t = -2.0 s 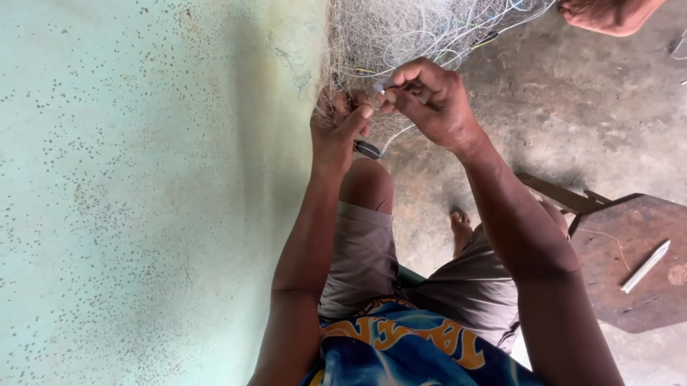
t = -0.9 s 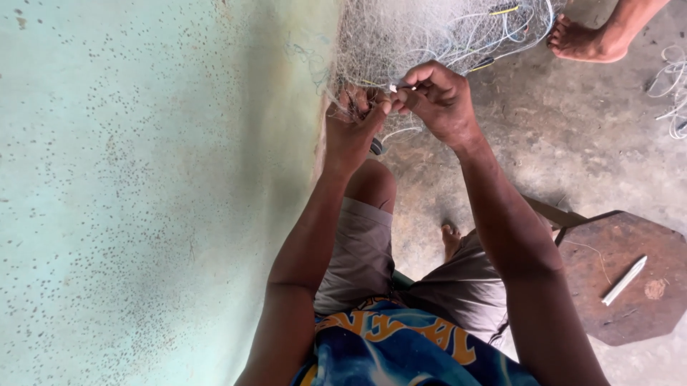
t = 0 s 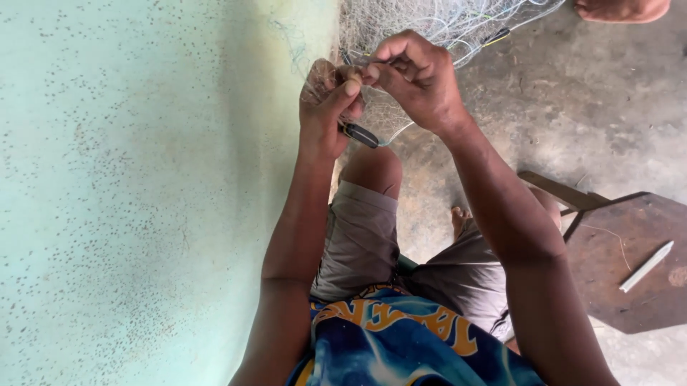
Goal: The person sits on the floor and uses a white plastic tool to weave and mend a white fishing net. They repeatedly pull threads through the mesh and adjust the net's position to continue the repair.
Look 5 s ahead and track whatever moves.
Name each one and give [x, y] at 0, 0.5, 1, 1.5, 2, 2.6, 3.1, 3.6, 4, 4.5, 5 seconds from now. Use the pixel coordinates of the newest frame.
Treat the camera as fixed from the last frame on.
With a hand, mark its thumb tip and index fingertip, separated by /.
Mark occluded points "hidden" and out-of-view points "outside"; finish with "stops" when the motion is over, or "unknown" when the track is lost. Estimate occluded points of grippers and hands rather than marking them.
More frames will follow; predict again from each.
white fishing net with black floats: [381, 27] [380, 25] [383, 24] [385, 24] [384, 25] [393, 38] [393, 44] [403, 45] [419, 44] [428, 46] [434, 47]
small razor blade: [372, 62] [371, 65] [372, 63] [373, 65] [372, 65] [405, 81] [422, 94] [472, 74] [495, 78] [487, 78] [476, 74]
left hand: [358, 82]/[356, 84] [359, 84]/[357, 85] [360, 82]/[359, 82] [361, 82]/[361, 83] [364, 84]/[357, 86] [358, 76]/[363, 75] [340, 66]/[348, 64] [378, 62]/[385, 57] [402, 69]/[411, 66] [407, 73]/[401, 80] [403, 71]/[405, 74]
right hand: [369, 67]/[376, 63] [368, 68]/[373, 67] [369, 68]/[376, 66] [368, 70]/[375, 67] [368, 69]/[375, 67] [410, 90]/[406, 89] [428, 97]/[424, 95] [471, 78]/[475, 79] [496, 79]/[499, 83] [490, 82]/[490, 82] [477, 77]/[477, 82]

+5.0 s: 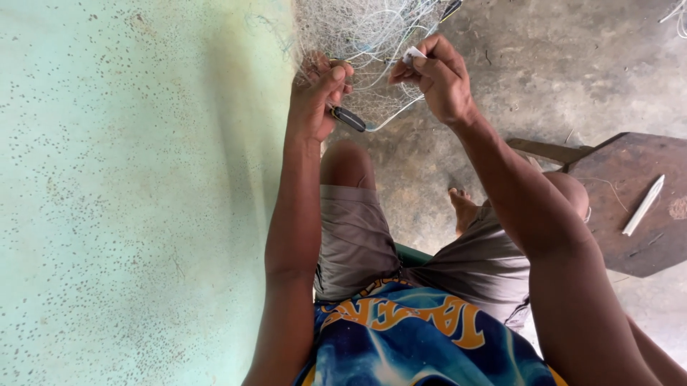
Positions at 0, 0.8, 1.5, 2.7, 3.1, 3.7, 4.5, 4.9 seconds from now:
white fishing net with black floats: [367, 41] [362, 45] [370, 36] [363, 39] [362, 39] [365, 63] [391, 68] [361, 67]
small razor blade: [413, 57] [417, 42] [386, 55] [383, 56] [381, 62] [497, 148] [592, 218] [592, 218]
white plastic netting needle: [644, 205] [644, 205] [644, 205] [644, 205] [644, 205] [644, 205] [644, 205] [647, 182]
left hand: [343, 69]/[349, 72] [348, 66]/[350, 71] [375, 64]/[356, 72] [372, 73]/[359, 73] [369, 73]/[356, 74] [320, 69]/[305, 74] [283, 70]/[274, 73] [299, 65]/[284, 65]
right hand: [416, 59]/[416, 64] [419, 51]/[419, 49] [395, 64]/[395, 64] [387, 64]/[385, 68] [383, 68]/[381, 74] [506, 74]/[500, 80] [631, 219]/[630, 224] [646, 162]/[645, 200]

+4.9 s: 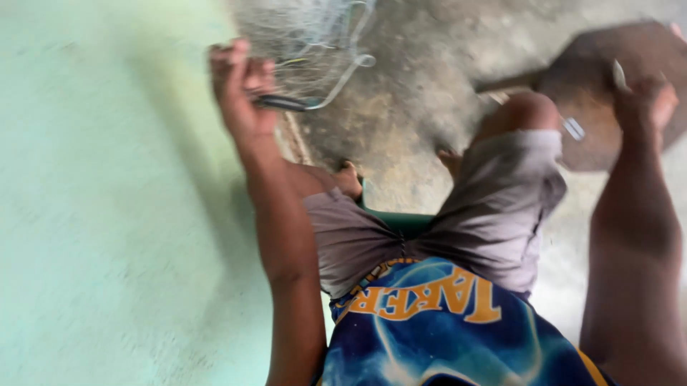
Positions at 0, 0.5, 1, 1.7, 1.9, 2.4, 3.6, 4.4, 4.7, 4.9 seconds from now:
white fishing net with black floats: [301, 43] outside outside outside outside outside outside outside [273, 6] [273, 7]
white plastic netting needle: [620, 77] [392, 2] outside [344, 10] [344, 12] [349, 18] [351, 20] [317, 6] [297, 43] [289, 46]
left hand: [243, 58]/[229, 62] [278, 46]/[285, 41] [260, 33]/[267, 32] [252, 26]/[254, 33] [263, 33]/[260, 34] [241, 25]/[249, 24] [240, 38]/[244, 36] [259, 42]/[265, 40] [266, 50]/[273, 40] [264, 52]/[272, 43]
right hand: [613, 59]/[626, 96] [411, 1]/outside [388, 10]/[377, 8] [373, 35]/[359, 37] [372, 38]/[359, 38] [370, 43]/[357, 46] [374, 39]/[360, 41] [342, 30]/[336, 23] [321, 63]/[317, 48] [313, 67]/[307, 49]

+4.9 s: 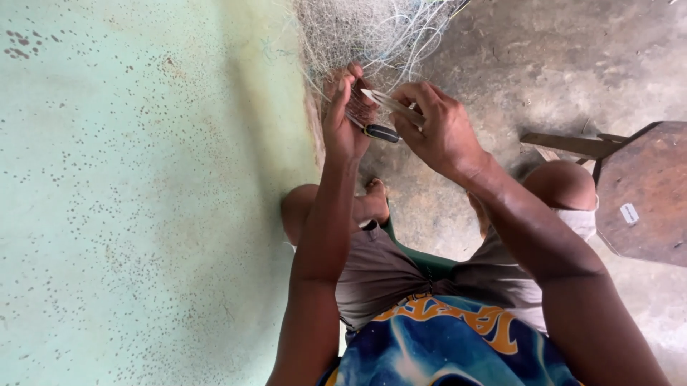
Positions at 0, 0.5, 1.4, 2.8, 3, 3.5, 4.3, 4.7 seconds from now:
white fishing net with black floats: [367, 43] [362, 46] [369, 42] [367, 54] [368, 55] [360, 58] [358, 54] [358, 52]
white plastic netting needle: [393, 105] [380, 106] [385, 95] hidden hidden [431, 39] [429, 59] [414, 72]
left hand: [344, 84]/[356, 78] [347, 83]/[355, 76] [351, 81]/[370, 66] [365, 80]/[370, 78] [367, 81]/[371, 82] [371, 88]/[370, 81] [364, 87]/[369, 84] [365, 90]/[374, 84]
right hand: [397, 116]/[397, 98] [395, 116]/[391, 112] [391, 100]/[391, 101] unknown

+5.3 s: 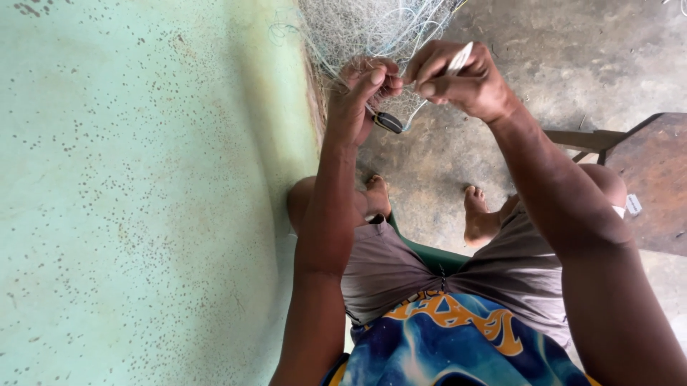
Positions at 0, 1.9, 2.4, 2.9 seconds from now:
white fishing net with black floats: [370, 38] [382, 33] [390, 36] [381, 35]
white plastic netting needle: [457, 62] hidden [407, 138] [425, 67]

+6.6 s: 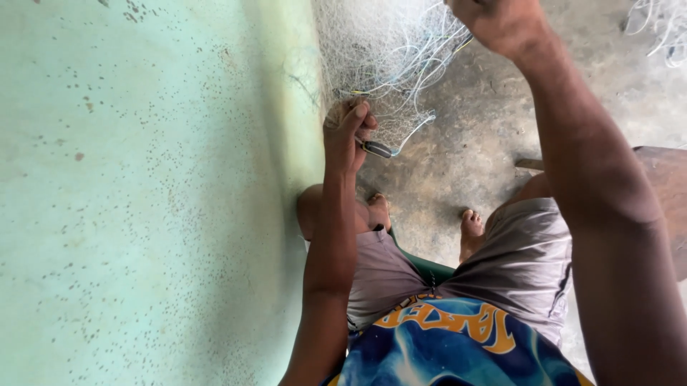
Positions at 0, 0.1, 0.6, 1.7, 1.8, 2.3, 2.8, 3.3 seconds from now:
white fishing net with black floats: [381, 59] [379, 53] [400, 65] [402, 71] [396, 71] [380, 71] [378, 64] [384, 68]
white plastic netting needle: hidden hidden [624, 103] [376, 202] [376, 205] [417, 91] [408, 84] [432, 89]
left hand: [364, 105]/[364, 105] [366, 105]/[367, 104] [414, 102]/[411, 103] [379, 108]/[387, 126] [379, 110]/[381, 124] [359, 112]/[361, 123] [379, 110]/[381, 116] [394, 106]/[400, 116]

